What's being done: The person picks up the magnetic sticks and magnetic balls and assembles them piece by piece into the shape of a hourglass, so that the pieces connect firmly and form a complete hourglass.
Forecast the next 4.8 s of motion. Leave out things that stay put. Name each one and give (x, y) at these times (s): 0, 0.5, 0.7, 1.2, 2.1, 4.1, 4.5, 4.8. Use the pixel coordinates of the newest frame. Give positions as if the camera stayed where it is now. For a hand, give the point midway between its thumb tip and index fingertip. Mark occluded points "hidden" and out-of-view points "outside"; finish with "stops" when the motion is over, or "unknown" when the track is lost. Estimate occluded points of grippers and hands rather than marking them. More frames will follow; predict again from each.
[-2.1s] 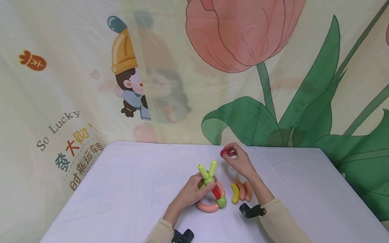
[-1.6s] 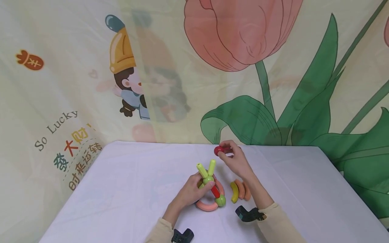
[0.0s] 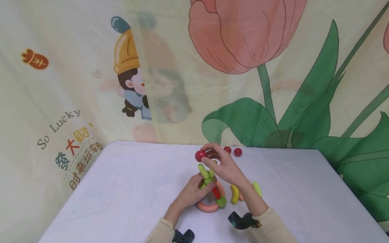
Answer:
right hand: (201, 155) (199, 160) (198, 160) (202, 157) (221, 149) (237, 153) (235, 153) (232, 152)

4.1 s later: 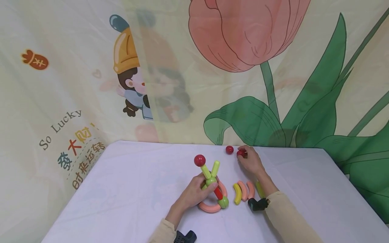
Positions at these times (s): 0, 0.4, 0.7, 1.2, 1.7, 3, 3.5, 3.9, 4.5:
red magnetic ball: (240, 153) (239, 153) (236, 154) (230, 153) (224, 153) (217, 156) stops
right hand: (239, 152) (237, 153) (235, 152) (228, 151) (222, 150) (218, 154) (221, 154) (239, 158) (254, 175)

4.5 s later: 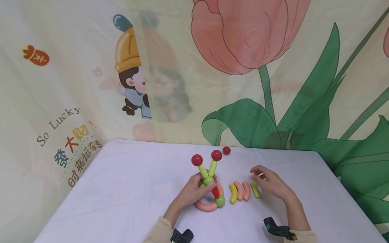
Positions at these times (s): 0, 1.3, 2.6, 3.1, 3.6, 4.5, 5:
short light green magnetic stick: (255, 190) (252, 185) (233, 174) (225, 172) (219, 173) stops
right hand: (250, 175) (248, 183) (234, 173) (227, 171) (220, 173) (216, 174) (224, 169)

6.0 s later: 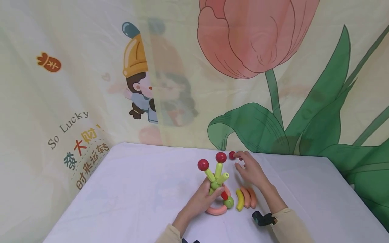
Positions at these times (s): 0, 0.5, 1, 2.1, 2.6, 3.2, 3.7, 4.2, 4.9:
red magnetic ball: (232, 155) (232, 156) (233, 159) (235, 160) (237, 164) (240, 166) (241, 167) (238, 168) (233, 171)
right hand: (234, 161) (230, 157) (231, 160) (232, 162) (234, 164) (238, 165) (239, 165) (237, 168) (231, 171)

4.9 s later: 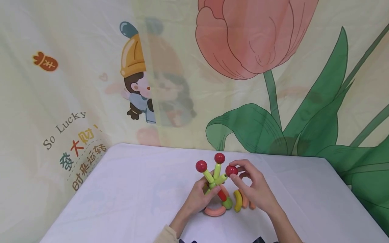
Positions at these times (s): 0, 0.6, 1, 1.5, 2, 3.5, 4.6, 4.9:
curved pink magnetic stick: (252, 205) (252, 205) (252, 205) (252, 205) (252, 198) (250, 181) (236, 153) (233, 145)
right hand: (229, 172) (228, 174) (233, 170) (242, 173) (245, 194) (245, 176) (235, 149) (232, 142)

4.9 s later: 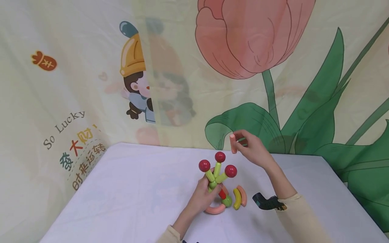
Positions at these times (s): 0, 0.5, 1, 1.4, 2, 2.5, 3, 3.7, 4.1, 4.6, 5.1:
red magnetic ball: (204, 165) (204, 165) (204, 165) (204, 165) (204, 165) (204, 165) (204, 165) (204, 165) (199, 173) stops
curved pink magnetic stick: (233, 143) (223, 139) (213, 142) (208, 146) (206, 154) (208, 155) (210, 156) (212, 156) (205, 158) stops
right hand: (231, 141) (221, 137) (208, 141) (204, 148) (204, 158) (205, 159) (207, 160) (219, 156) (214, 158) (219, 154) (234, 174)

